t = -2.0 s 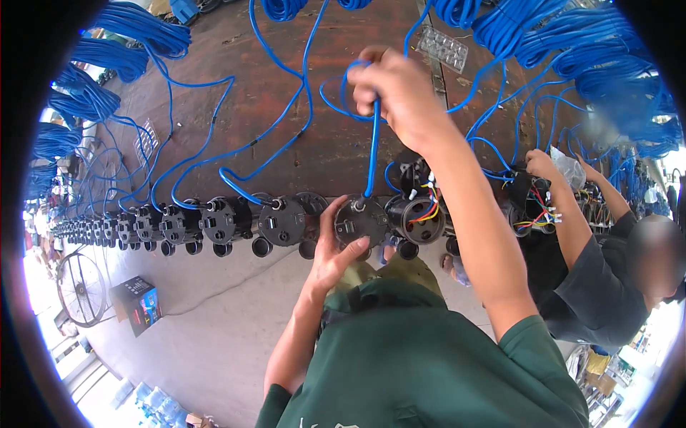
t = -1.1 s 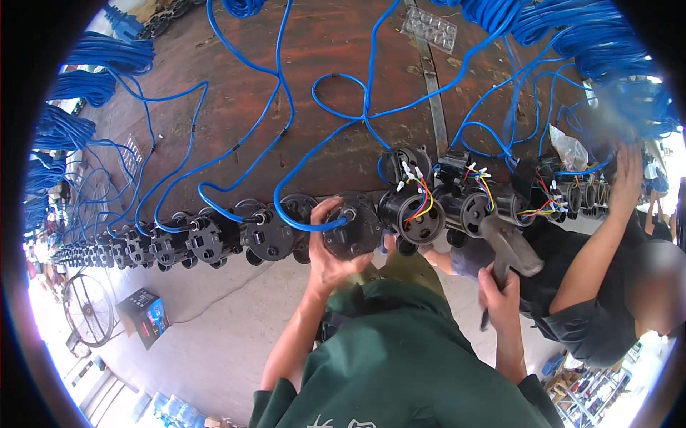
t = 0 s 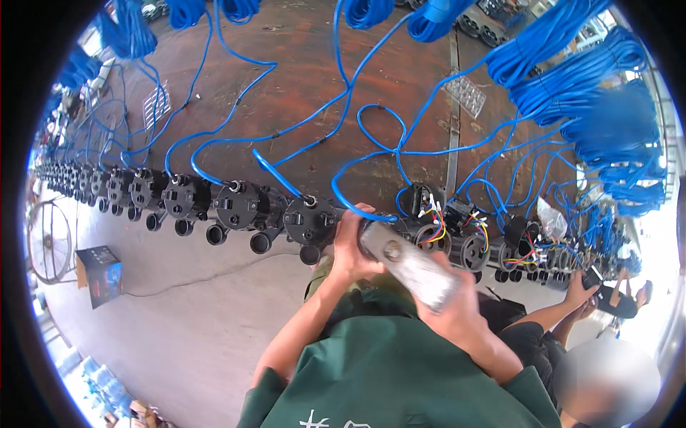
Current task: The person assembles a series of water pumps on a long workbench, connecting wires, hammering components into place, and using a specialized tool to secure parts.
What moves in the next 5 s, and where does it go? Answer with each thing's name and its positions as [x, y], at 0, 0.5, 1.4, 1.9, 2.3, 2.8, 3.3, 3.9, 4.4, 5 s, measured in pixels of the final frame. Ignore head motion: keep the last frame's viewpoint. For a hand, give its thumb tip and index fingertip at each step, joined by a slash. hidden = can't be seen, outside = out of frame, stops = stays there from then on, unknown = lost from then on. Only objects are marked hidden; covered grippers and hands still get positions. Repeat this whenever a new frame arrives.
steel hammer with dark handle: [413, 267] [440, 252] [443, 249] [389, 244] [481, 259] [462, 296] [465, 260] [437, 284] [394, 304] [380, 329]
black capped water pump: [371, 238] [380, 238] [383, 237] [376, 237] [381, 239] [381, 239] [381, 238] [356, 245] [357, 240] [358, 237]
left hand: [393, 261]/[367, 211] [395, 259]/[371, 210] [394, 260]/[374, 209] [391, 261]/[371, 211] [394, 260]/[372, 210] [390, 260]/[371, 211] [389, 260]/[367, 209] [359, 273]/[352, 266] [364, 266]/[361, 256] [371, 266]/[363, 252]
right hand: [407, 279]/[415, 260] [429, 265]/[441, 255] [438, 266]/[449, 258] [389, 263]/[404, 259] [448, 271]/[459, 263] [424, 309]/[430, 286] [436, 279]/[440, 261] [421, 301]/[426, 309] [399, 308]/[406, 303] [396, 326]/[402, 316]

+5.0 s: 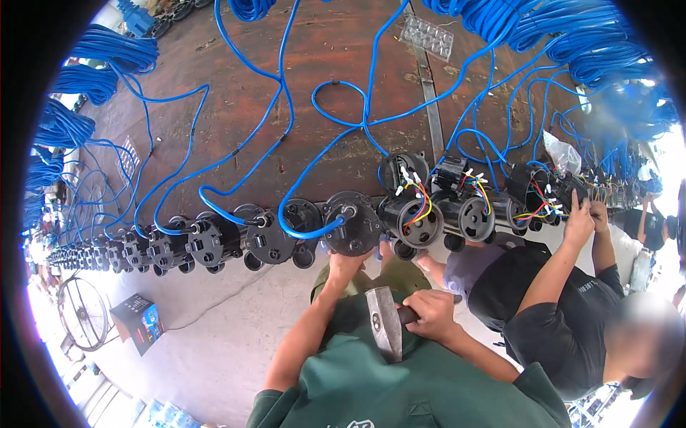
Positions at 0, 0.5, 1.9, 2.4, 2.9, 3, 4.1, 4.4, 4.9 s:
steel hammer with dark handle: [388, 321] [409, 277] [476, 223] [493, 244] stops
black pump cap with capacitor: [405, 172] [405, 172] [386, 165] [460, 179] [449, 177] [449, 177] [428, 204] [428, 210] [407, 216]
blue power cable: [375, 142] [375, 142] [375, 142] [440, 121] [432, 110] [430, 109] [404, 130] [374, 167] [356, 176]
left hand: [373, 250]/[363, 236] [370, 261]/[360, 253] [386, 158]/[379, 161] [462, 195]/[481, 184] [451, 220]/[438, 217] [453, 221]/[437, 220] [428, 238]/[391, 201] [416, 252]/[394, 209] [415, 244]/[382, 196]
right hand: [405, 313]/[408, 304] [414, 293]/[419, 284] [469, 243]/[488, 228] [443, 136]/[444, 171] [447, 153]/[429, 152] [449, 155]/[430, 153] [428, 171]/[425, 176] [423, 192]/[421, 194] [407, 203]/[405, 191]

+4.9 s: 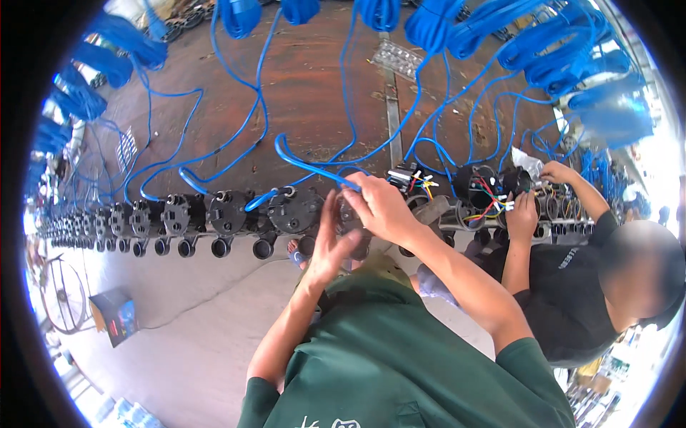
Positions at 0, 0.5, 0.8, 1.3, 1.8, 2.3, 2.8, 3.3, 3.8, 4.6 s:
steel hammer with dark handle: [431, 217] [426, 225] [429, 231] [436, 228] [411, 235] [398, 227] [420, 217] [380, 222] [416, 219] [456, 213]
black pump cap with capacitor: [354, 212] [360, 218] [361, 218] [361, 221] [360, 216] [364, 220] [370, 218] stops
left hand: [356, 234]/[332, 192] [365, 220]/[352, 195] [365, 221]/[351, 198] [364, 222]/[349, 196] [367, 224]/[352, 196] [385, 241]/[353, 192] [389, 238]/[358, 193] [387, 240]/[359, 193] stops
right hand: [348, 194]/[348, 185] [437, 258]/[451, 237] [431, 257]/[440, 248] [429, 253]/[433, 244] [413, 255]/[420, 245] [395, 256]/[402, 242] [415, 246]/[430, 237] [379, 249]/[395, 241] [412, 241]/[425, 236] [433, 247]/[435, 251]

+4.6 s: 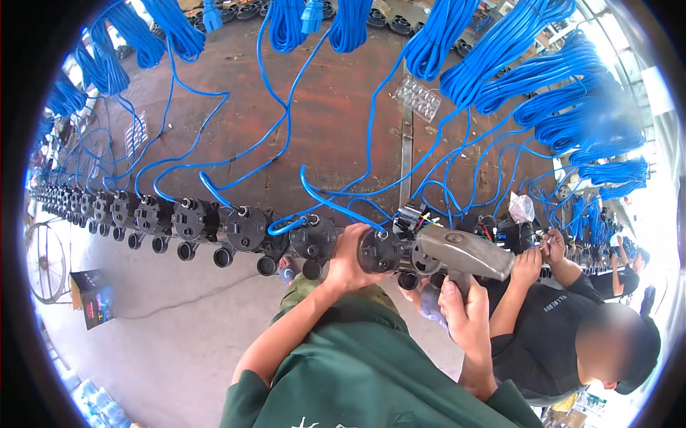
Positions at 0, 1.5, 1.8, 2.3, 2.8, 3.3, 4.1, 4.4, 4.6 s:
steel hammer with dark handle: [463, 257] [419, 284] [436, 275] [446, 276] [440, 269] [388, 321] [428, 279] [446, 279] [418, 254]
black pump cap with capacitor: [379, 251] [351, 259] [348, 261] [357, 258] [357, 258] [354, 258] [361, 253] [360, 257] [363, 252]
left hand: [387, 274]/[368, 227] [367, 282]/[365, 261] [365, 285]/[356, 265] [368, 287]/[364, 272] [363, 285]/[356, 282] [366, 287]/[355, 272] [361, 291]/[349, 283] [367, 285]/[355, 278] [367, 285]/[354, 288]
right hand: [439, 284]/[439, 288] [413, 297]/[412, 313] [422, 290]/[419, 307] [433, 291]/[435, 303] [425, 286]/[428, 294] [392, 324]/[403, 314] [422, 293]/[423, 305] [436, 292]/[439, 283] [419, 278]/[427, 278]

